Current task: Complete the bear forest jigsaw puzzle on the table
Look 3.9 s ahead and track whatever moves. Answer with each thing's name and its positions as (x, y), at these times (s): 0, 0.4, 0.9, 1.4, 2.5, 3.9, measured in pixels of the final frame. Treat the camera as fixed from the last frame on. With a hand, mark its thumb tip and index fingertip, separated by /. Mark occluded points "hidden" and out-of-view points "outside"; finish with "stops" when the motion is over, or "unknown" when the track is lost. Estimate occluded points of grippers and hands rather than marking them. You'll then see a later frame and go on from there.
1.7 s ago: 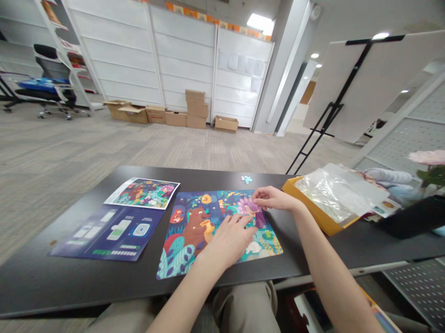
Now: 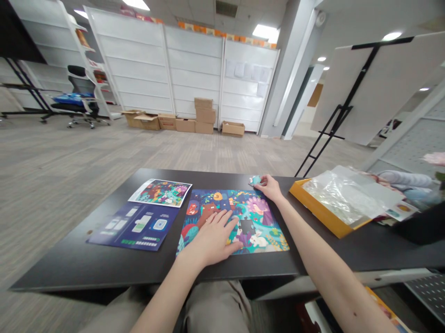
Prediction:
teal jigsaw piece: (255, 180) (253, 199) (246, 219) (245, 220) hidden hidden
assembled bear forest jigsaw puzzle: (236, 215) (236, 215) (236, 215) (236, 215) (229, 220) (235, 193)
left hand: (241, 244)/(238, 220) (240, 239)/(237, 220) (239, 235)/(240, 224) (243, 235)/(242, 231) (198, 264)/(200, 245) (219, 220)/(213, 211)
right hand: (255, 184)/(260, 181) (253, 204)/(255, 201) (250, 224)/(253, 219) (250, 226)/(253, 221) (247, 255)/(247, 230) (243, 212)/(248, 199)

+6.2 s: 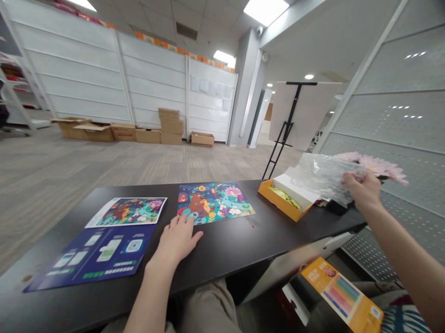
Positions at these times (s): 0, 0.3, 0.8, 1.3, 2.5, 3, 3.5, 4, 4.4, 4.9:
clear plastic bag: (327, 178) (355, 186) (298, 182) (217, 199) (217, 194) (201, 187) (184, 176) (207, 184) (223, 189) (297, 183)
yellow puzzle box with white lid: (288, 196) (288, 196) (288, 196) (288, 196) (291, 196) (297, 192) (236, 209) (214, 223) (215, 211) (215, 211)
left hand: (199, 231)/(194, 219) (200, 229)/(193, 221) (206, 220)/(201, 219) (203, 209)/(200, 197) (204, 206)/(199, 204) (189, 202)/(182, 201) (172, 198)/(167, 197) (192, 198)/(187, 196) (209, 202)/(204, 200) (204, 199)/(199, 195)
right hand: (349, 175)/(347, 171) (373, 182)/(373, 176) (312, 179)/(317, 179) (236, 199)/(235, 197) (307, 201)/(311, 202) (316, 197)/(323, 200) (256, 198)/(259, 201) (235, 203)/(236, 207) (259, 189)/(251, 190) (310, 193)/(312, 195)

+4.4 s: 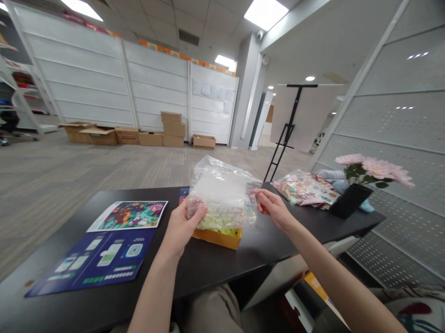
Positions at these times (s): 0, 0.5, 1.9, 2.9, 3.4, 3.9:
clear plastic bag: (222, 193) (299, 187) (309, 197) (307, 202) stops
puzzle picture booklet: (111, 238) (111, 238) (111, 238) (128, 280) (125, 281) hidden
left hand: (209, 206)/(204, 204) (204, 204)/(199, 199) (185, 211)/(184, 209) (145, 241)/(138, 225) (132, 248)/(118, 238) unknown
right hand: (259, 193)/(251, 194) (312, 197)/(314, 199) (301, 198)/(305, 198) (252, 185)/(253, 184) (249, 185)/(251, 184) (246, 186)/(248, 185)

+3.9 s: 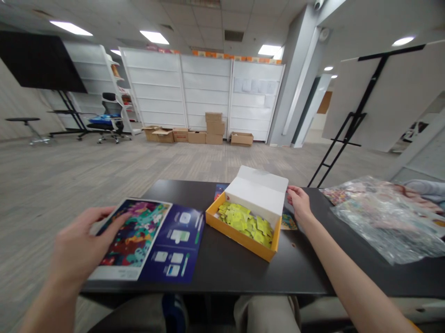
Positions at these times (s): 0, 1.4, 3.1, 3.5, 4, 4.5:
yellow puzzle box with white lid: (248, 217) (245, 219) hidden (194, 204) (190, 210) (189, 213)
right hand: (286, 189)/(289, 189) (269, 207)/(268, 209) (258, 228)/(254, 213) (251, 201)/(248, 200) (196, 222)/(196, 203) (192, 229)/(191, 209)

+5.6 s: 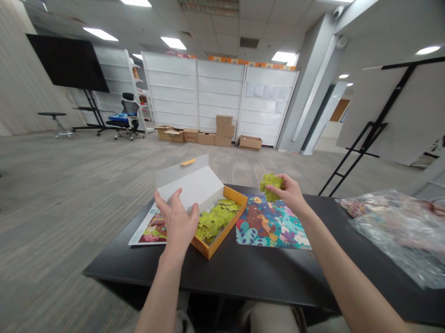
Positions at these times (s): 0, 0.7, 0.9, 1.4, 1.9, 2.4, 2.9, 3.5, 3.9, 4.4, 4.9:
yellow puzzle box with white lid: (209, 211) (208, 211) (208, 210) (210, 205) (216, 202) (215, 199) (215, 201) (221, 198) (217, 197) (212, 201) (211, 200)
handful of green-backed jigsaw pieces: (271, 186) (267, 209) (267, 211) (267, 210) (268, 210) stops
handful of green-backed jigsaw pieces: hidden hidden hidden hidden hidden (219, 216) (218, 222) (212, 228) (216, 210) (286, 188) (292, 207)
left hand: (195, 204)/(181, 190) (186, 202)/(159, 192) (183, 203)/(174, 198) (185, 201)/(187, 209) (191, 194)/(194, 202) (194, 195)/(197, 202) (195, 197)/(197, 208) (199, 196)/(199, 210) (196, 194)/(198, 206) (186, 196)/(191, 205) (186, 196)/(190, 203)
right hand: (265, 187)/(271, 182) (265, 216)/(264, 210) (262, 217)/(263, 211) (263, 211)/(264, 210) (242, 196)/(233, 195) (219, 221)/(212, 207) (219, 232)/(218, 215) (212, 237)/(209, 223) (214, 217)/(212, 208) (282, 190)/(282, 186) (289, 212)/(290, 206)

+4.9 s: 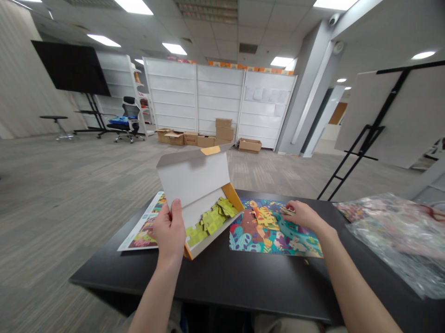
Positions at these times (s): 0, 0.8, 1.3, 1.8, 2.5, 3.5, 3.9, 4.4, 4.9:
yellow puzzle box with white lid: (203, 205) (205, 205) (200, 203) (202, 204) (199, 204) (189, 202) (194, 199) (202, 200) (201, 200)
handful of green-backed jigsaw pieces: (213, 218) (213, 218) (209, 221) (212, 222) (208, 212) (245, 217) (244, 224) (243, 228) (243, 228)
left hand: (177, 202)/(182, 208) (179, 201)/(184, 210) (180, 201)/(182, 216) (182, 202)/(181, 220) (178, 201)/(181, 215) (164, 201)/(168, 214) (167, 201)/(171, 214) (178, 200)/(178, 218) (179, 199)/(184, 211)
right hand: (285, 217)/(286, 211) (266, 203)/(266, 202) (212, 221)/(207, 211) (220, 224)/(213, 213) (213, 214)/(207, 210) (253, 217)/(242, 212) (248, 235)/(241, 221) (232, 217)/(229, 217) (229, 211)/(217, 203)

